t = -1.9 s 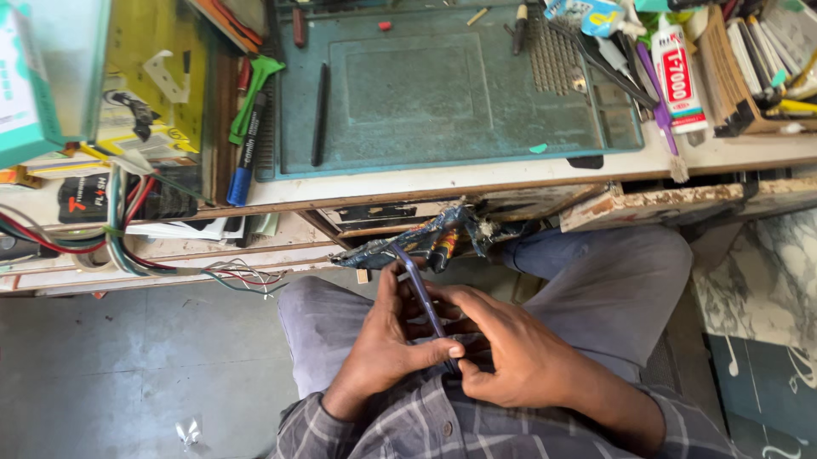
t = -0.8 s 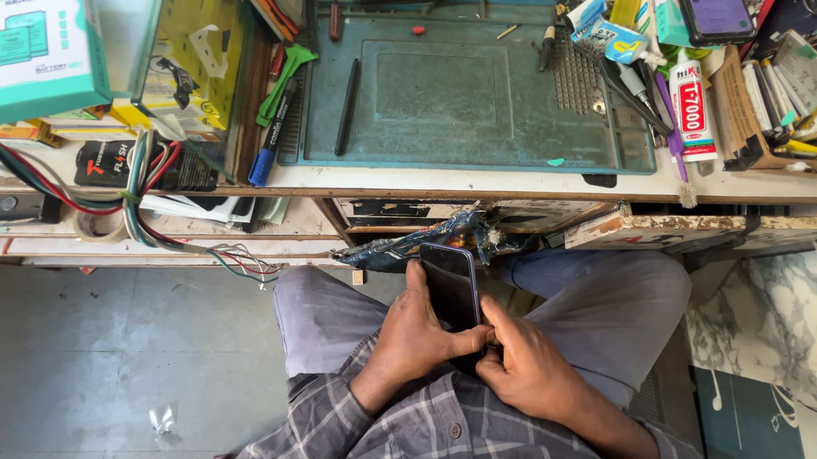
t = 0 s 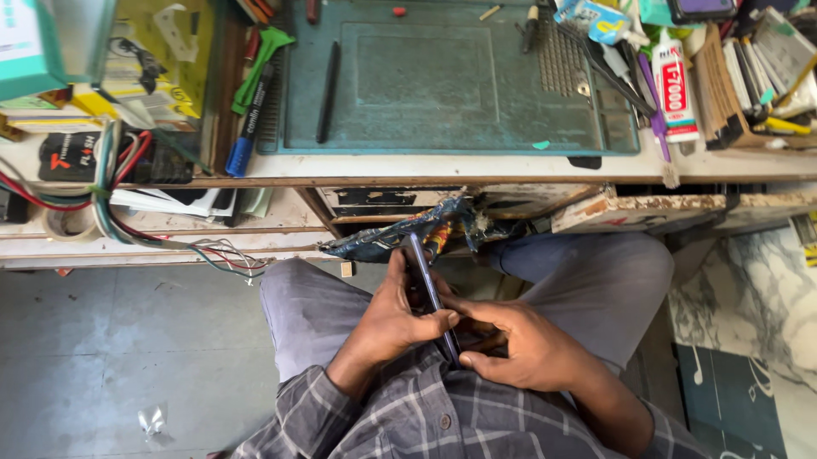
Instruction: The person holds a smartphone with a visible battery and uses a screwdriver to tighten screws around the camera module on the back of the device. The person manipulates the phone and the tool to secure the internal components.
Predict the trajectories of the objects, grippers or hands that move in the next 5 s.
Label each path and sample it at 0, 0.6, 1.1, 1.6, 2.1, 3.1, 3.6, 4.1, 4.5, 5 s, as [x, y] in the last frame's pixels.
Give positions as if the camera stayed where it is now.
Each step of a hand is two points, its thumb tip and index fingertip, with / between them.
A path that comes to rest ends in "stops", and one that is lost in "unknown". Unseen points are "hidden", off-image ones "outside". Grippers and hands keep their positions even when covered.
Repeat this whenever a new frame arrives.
smartphone with green-labelled battery: [431, 296] [436, 297] [434, 305] [423, 308] [430, 311] [433, 314] [433, 316] [419, 310] [413, 310] [405, 306]
dark phone back cover: [437, 296] [448, 294] [466, 286] [467, 280] [469, 266] [532, 232] [591, 198] [811, 107] [634, 82] [529, 66]
purple camera lens cover: hidden hidden hidden [387, 249] [398, 250] [415, 259] [411, 262] [388, 257] [377, 262] [366, 263]
left hand: [449, 319]/[426, 262] [456, 316]/[434, 258] [448, 318]/[446, 254] [424, 313]/[437, 243] [414, 306]/[455, 235] [418, 307]/[478, 267] [416, 317]/[478, 275] [406, 310]/[405, 217] [398, 311]/[392, 216] [385, 286]/[378, 218]
right hand: [464, 362]/[439, 301] [479, 345]/[454, 307] [498, 326]/[483, 288] [474, 331]/[482, 295] [484, 300]/[488, 282] [521, 250]/[532, 239] [605, 189]/[614, 187] outside/[809, 152] [620, 114]/[651, 77] [523, 128]/[532, 95]

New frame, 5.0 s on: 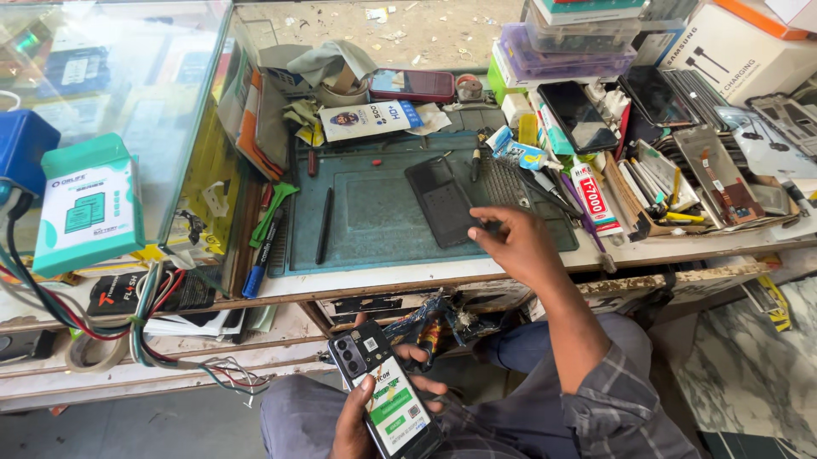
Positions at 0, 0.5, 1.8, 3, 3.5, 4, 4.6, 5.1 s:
smartphone with green-labelled battery: [386, 393] [368, 401] [361, 401] [354, 400] [362, 401] stops
dark phone back cover: [443, 201] [427, 191] [390, 175] [386, 180] stops
small red cap: [377, 162] [377, 162] [377, 162] [375, 175] [393, 210] [403, 223] [382, 299] hidden
purple camera lens cover: [350, 356] [330, 360] [325, 357] [319, 361] [329, 360] [335, 361] [335, 362] [327, 360]
left hand: [365, 374]/[360, 317] [303, 378]/[344, 313] [285, 380]/[342, 310] [283, 380]/[337, 315] [289, 377]/[346, 313] [296, 378]/[354, 315] [297, 379]/[353, 319] [290, 379]/[342, 315]
right hand: [471, 234]/[474, 210] [466, 190]/[463, 178] [398, 194]/[405, 183] [381, 179]/[368, 171] [401, 217]/[392, 201] [413, 231]/[401, 215] [387, 297]/[379, 299] [232, 149]/[211, 40]

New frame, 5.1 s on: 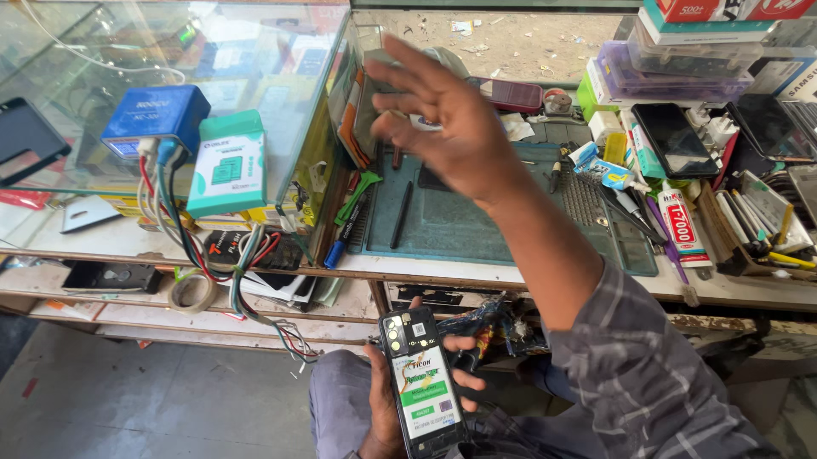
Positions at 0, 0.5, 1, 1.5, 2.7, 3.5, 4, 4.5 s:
smartphone with green-labelled battery: [424, 385] [422, 355] [450, 337] [465, 332] [474, 329] [470, 334] [462, 347] [461, 346]
purple camera lens cover: [396, 335] [393, 310] [419, 294] [435, 293] [440, 292] [436, 302] [421, 303] [421, 303]
left hand: [362, 345]/[413, 299] [364, 319]/[412, 273] [390, 303]/[440, 260] [432, 313]/[445, 295] [431, 314]/[450, 294] [440, 316]/[441, 289] [425, 310]/[421, 283] [422, 309]/[416, 282]
right hand: [383, 125]/[384, 38] [503, 324]/[495, 320] [478, 385]/[463, 373] [487, 378]/[476, 361] [500, 365]/[484, 355] [493, 375]/[491, 359] [480, 381]/[483, 362] [479, 384]/[480, 359]

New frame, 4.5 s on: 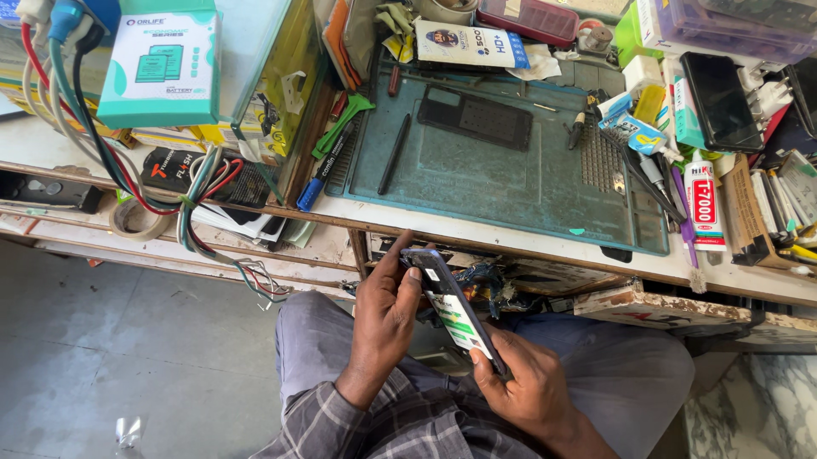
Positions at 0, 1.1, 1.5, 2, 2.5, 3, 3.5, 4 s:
smartphone with green-labelled battery: [456, 314] [454, 345] [458, 348] [453, 344] [440, 344] [422, 314] [422, 301] [419, 301]
purple camera lens cover: [415, 261] [442, 305] [456, 307] [498, 280] [505, 110] [495, 118] stops
left hand: [415, 268]/[410, 234] [388, 289]/[471, 303] [395, 286]/[488, 314] [376, 282]/[483, 287] [357, 284]/[463, 289] [336, 270]/[424, 237] [335, 266]/[419, 225] [335, 264]/[416, 223]
right hand: [471, 355]/[475, 328] [447, 314]/[439, 275] [463, 312]/[463, 303] [514, 270]/[510, 259] [513, 98]/[499, 93] [501, 244]/[493, 222] [474, 340]/[466, 299] [490, 331]/[469, 299]

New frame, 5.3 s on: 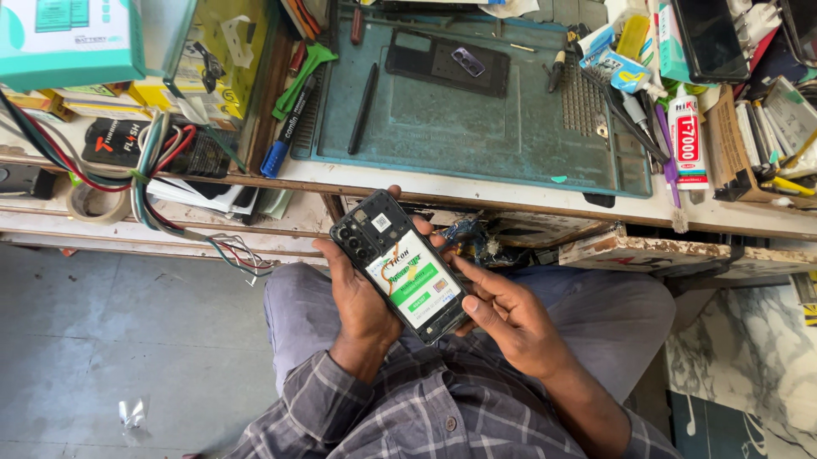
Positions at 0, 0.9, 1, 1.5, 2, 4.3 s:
smartphone with green-labelled battery: [403, 268] [424, 264] [433, 263] [482, 141] [474, 136] [486, 134]
left hand: [312, 239]/[391, 187] [339, 255]/[397, 193] [348, 259]/[401, 193] [424, 196]/[418, 163] [435, 160]/[412, 114] [422, 143]/[394, 93]
right hand: [470, 301]/[456, 259] [430, 344]/[461, 244] [441, 335]/[470, 244] [506, 191]/[511, 113] [492, 185]/[493, 111] unknown

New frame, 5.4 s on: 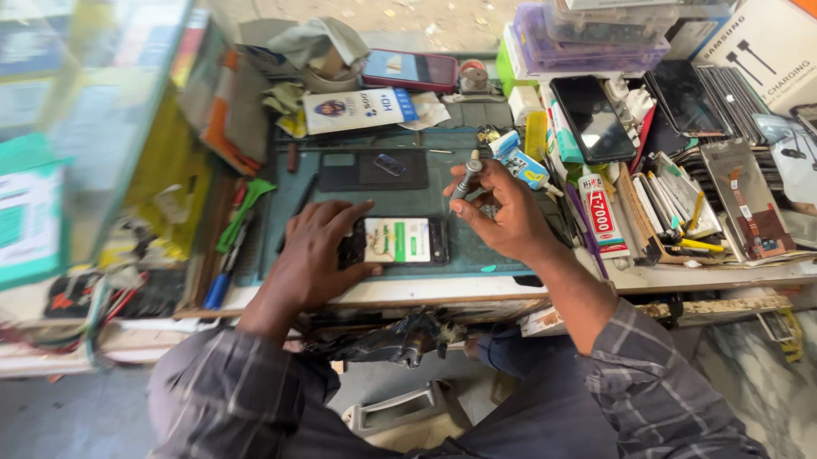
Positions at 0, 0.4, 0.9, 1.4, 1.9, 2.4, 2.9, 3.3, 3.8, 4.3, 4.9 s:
gray precision screwdriver: [467, 180] [469, 175] [451, 184] [446, 192] [433, 198] [436, 190] [438, 190] [434, 186] [436, 191] [437, 194] [428, 192]
left hand: [374, 272]/[367, 202] [365, 272]/[355, 195] [375, 273]/[352, 199] [364, 260]/[340, 195] [359, 255]/[341, 196] stops
right hand: [455, 206]/[457, 173] [463, 205]/[475, 174] [451, 220]/[464, 166] [445, 226]/[454, 175] [439, 225]/[437, 186] [446, 211]/[445, 179] [461, 200]/[445, 173] [452, 204]/[443, 169] [460, 201]/[441, 170] [467, 209]/[444, 175] [457, 205]/[444, 168]

